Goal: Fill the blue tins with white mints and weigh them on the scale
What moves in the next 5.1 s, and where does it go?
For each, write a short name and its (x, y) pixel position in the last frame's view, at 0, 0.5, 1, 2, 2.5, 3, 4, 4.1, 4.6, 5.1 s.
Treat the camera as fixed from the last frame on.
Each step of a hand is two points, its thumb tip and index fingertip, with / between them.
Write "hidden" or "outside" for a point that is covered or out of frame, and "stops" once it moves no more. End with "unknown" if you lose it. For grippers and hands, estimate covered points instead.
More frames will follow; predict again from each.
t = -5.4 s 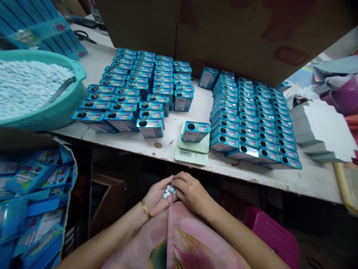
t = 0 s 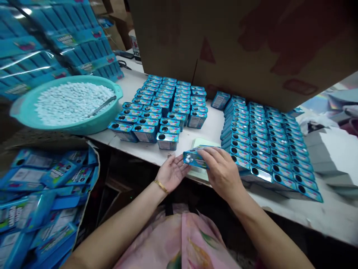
blue mint tin: (197, 158) (199, 159) (210, 151) stops
few white mints: hidden (187, 163) (174, 165) (169, 180) (167, 181) (188, 174) (183, 195) (181, 192) (175, 189) (177, 188)
left hand: (176, 156)/(184, 155) (182, 157)/(187, 155) (173, 159)/(177, 155) (169, 176)/(173, 169) (168, 179)/(170, 170) (192, 177)/(194, 165) (190, 199)/(195, 188) (188, 196)/(193, 187) (182, 193)/(186, 184) (178, 191)/(181, 182)
right hand: (209, 164)/(199, 151) (210, 165)/(200, 155) (214, 155)/(217, 143) (244, 162)/(242, 155) (223, 159)/(226, 145) (197, 178)/(191, 175) (198, 199)/(192, 195) (210, 178)/(204, 173) (227, 151)/(223, 146) (237, 163)/(234, 157)

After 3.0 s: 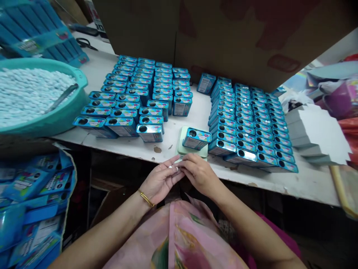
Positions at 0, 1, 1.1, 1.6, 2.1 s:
few white mints: (174, 166) (170, 187) (168, 186) (163, 183) (164, 181)
left hand: (178, 169)/(180, 156) (178, 190)/(183, 179) (176, 188)/(181, 178) (170, 185)/(173, 176) (165, 185)/(169, 175)
right hand: (183, 170)/(177, 167) (186, 190)/(180, 187) (196, 168)/(189, 164) (212, 138)/(208, 133) (223, 149)/(220, 143)

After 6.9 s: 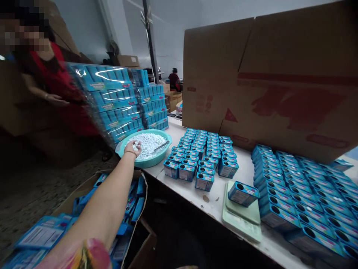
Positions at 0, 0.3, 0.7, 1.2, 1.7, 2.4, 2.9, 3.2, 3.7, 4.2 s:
handful of white mints: (135, 146) (137, 147) (135, 146) (195, 218) (210, 234) (215, 230) (219, 225) (219, 225) (220, 227) (217, 231)
left hand: (135, 141)/(136, 142) (132, 146)/(135, 143) (132, 145)/(133, 141) (195, 206)/(197, 204) (214, 224)/(217, 223) (218, 222)/(221, 222) (221, 219)/(224, 218) (222, 220)/(224, 220) (223, 220)/(226, 221) (221, 225)/(222, 226)

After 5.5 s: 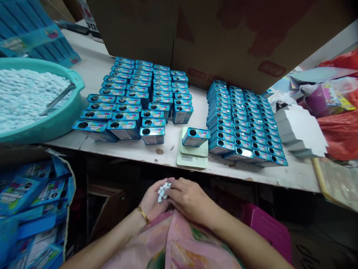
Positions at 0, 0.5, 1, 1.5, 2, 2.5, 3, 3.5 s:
blue mint tin: (196, 137) (196, 137) (196, 137) (196, 137) (196, 137) (195, 137) (190, 124) (181, 119)
handful of white mints: (163, 191) (170, 187) (172, 173) (168, 172) (164, 183) (157, 186) (150, 187) (148, 184)
left hand: (168, 181)/(172, 179) (174, 178)/(179, 175) (174, 166)/(177, 165) (168, 165)/(171, 163) (165, 175)/(169, 173) (159, 177)/(162, 176) (152, 177)/(154, 176) (150, 177)/(152, 174)
right hand: (174, 194)/(169, 189) (174, 195)/(171, 193) (179, 180)/(174, 176) (210, 139)/(205, 132) (219, 149)/(220, 139) (199, 143)/(199, 126) (193, 124)/(189, 114) (196, 121)/(193, 115)

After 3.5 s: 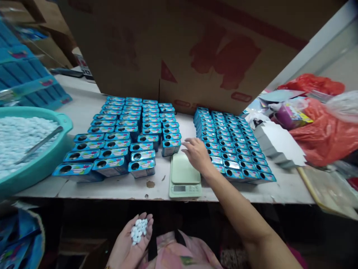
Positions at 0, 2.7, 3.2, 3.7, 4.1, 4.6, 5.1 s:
blue mint tin: (217, 170) (189, 183) (193, 173) stops
handful of white mints: (139, 230) hidden (172, 188) (151, 226) (152, 219) (172, 234) (162, 214)
right hand: (185, 152)/(183, 146) (190, 201)/(178, 200) (200, 179)/(199, 168) (211, 195)/(212, 183) (211, 211)/(206, 207) (182, 236)/(177, 226) (200, 188)/(210, 173)

